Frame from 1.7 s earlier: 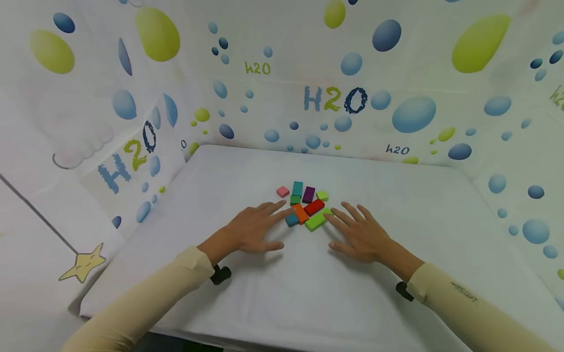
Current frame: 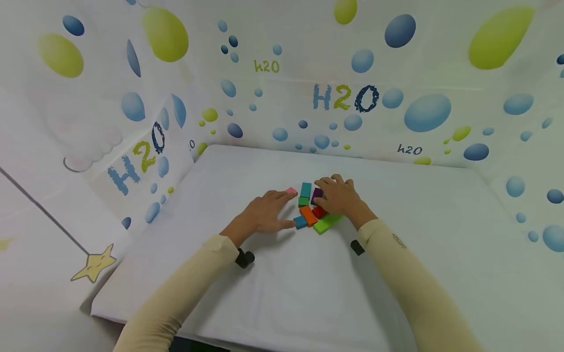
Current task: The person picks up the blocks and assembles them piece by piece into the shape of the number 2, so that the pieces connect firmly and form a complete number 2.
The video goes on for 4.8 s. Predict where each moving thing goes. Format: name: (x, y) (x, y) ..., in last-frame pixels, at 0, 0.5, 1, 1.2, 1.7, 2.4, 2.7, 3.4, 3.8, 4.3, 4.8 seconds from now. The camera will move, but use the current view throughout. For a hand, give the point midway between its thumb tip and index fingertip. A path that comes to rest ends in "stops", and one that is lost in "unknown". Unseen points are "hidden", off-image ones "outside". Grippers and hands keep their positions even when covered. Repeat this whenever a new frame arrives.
teal rectangular block: (306, 190) (306, 190) (305, 189) (305, 189) (306, 189) (308, 188) (308, 189) (317, 208) (321, 223) (330, 249) (332, 256)
left hand: (289, 208) (290, 200) (291, 197) (292, 197) (293, 199) (289, 197) (291, 198) (296, 212) (299, 223) (299, 238) (300, 244)
right hand: (308, 192) (304, 189) (300, 189) (301, 191) (302, 191) (302, 187) (302, 189) (310, 208) (314, 223) (322, 248) (325, 256)

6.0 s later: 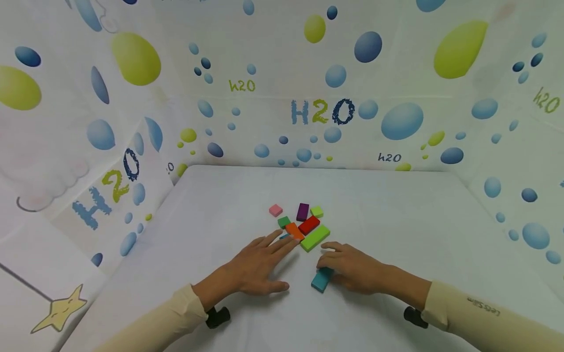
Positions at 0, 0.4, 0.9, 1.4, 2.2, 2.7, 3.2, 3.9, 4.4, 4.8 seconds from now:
long lime green block: (315, 238) (315, 238) (315, 238) (315, 238) (315, 238) (314, 239) (318, 242) (312, 250) (300, 262) (295, 271)
right hand: (317, 276) (325, 279) (326, 286) (322, 267) (314, 237) (314, 236) (320, 242) (316, 252) (305, 264) (300, 273)

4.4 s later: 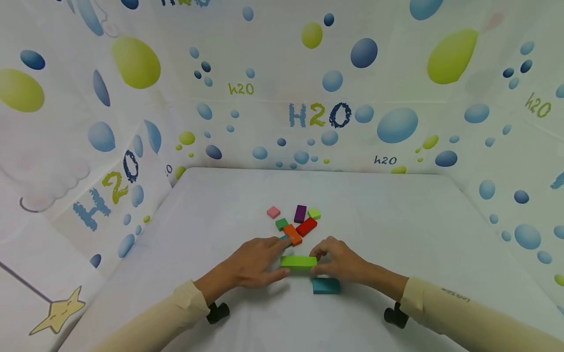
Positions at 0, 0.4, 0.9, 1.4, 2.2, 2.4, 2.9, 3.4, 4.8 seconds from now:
long lime green block: (299, 262) (294, 271) (294, 281) (295, 285) stops
left hand: (285, 255) (283, 258) (284, 263) (285, 264) (284, 265) (284, 264) (284, 262) (285, 256) (284, 226)
right hand: (303, 265) (298, 273) (297, 283) (298, 287) (299, 289) (299, 288) (298, 281) (300, 256) (299, 228)

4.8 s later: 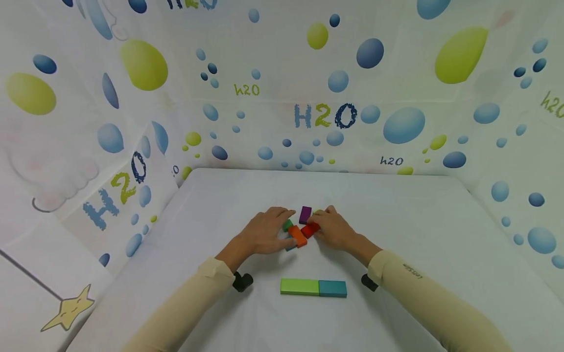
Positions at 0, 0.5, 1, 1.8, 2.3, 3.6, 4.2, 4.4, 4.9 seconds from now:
red rectangular block: (309, 230) (312, 231) (311, 232) (302, 258) (296, 266) (303, 263) stops
orange rectangular block: (298, 236) (298, 236) (298, 236) (298, 236) (298, 236) (298, 237) (301, 240) (304, 241) (313, 245)
left hand: (289, 227) (289, 228) (292, 236) (286, 255) (283, 265) (292, 291) stops
right hand: (304, 228) (308, 231) (308, 233) (297, 257) (292, 265) (295, 239) (296, 241) (300, 240) (308, 243)

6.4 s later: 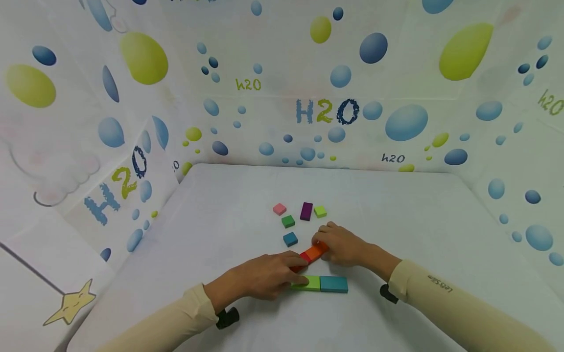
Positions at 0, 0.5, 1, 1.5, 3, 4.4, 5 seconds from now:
small blue block: (290, 239) (290, 239) (290, 239) (290, 239) (291, 238) (322, 235) (332, 239)
right hand: (310, 252) (310, 251) (316, 223) (316, 212) (286, 238) (316, 237) (322, 242)

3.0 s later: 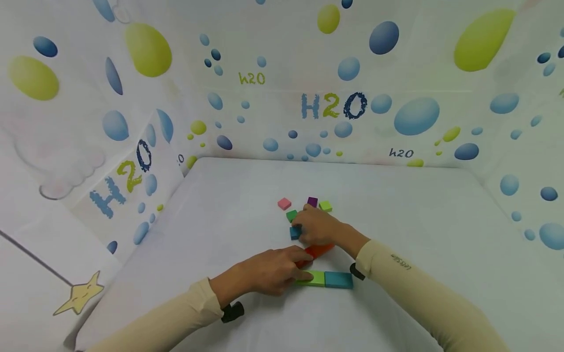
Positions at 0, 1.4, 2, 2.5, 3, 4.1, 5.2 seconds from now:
small blue block: (295, 233) (327, 231) (337, 235) (335, 238) (336, 237) (335, 235) (334, 242)
right hand: (291, 233) (321, 233) (327, 237) (319, 246) (319, 241) (326, 237) (291, 214)

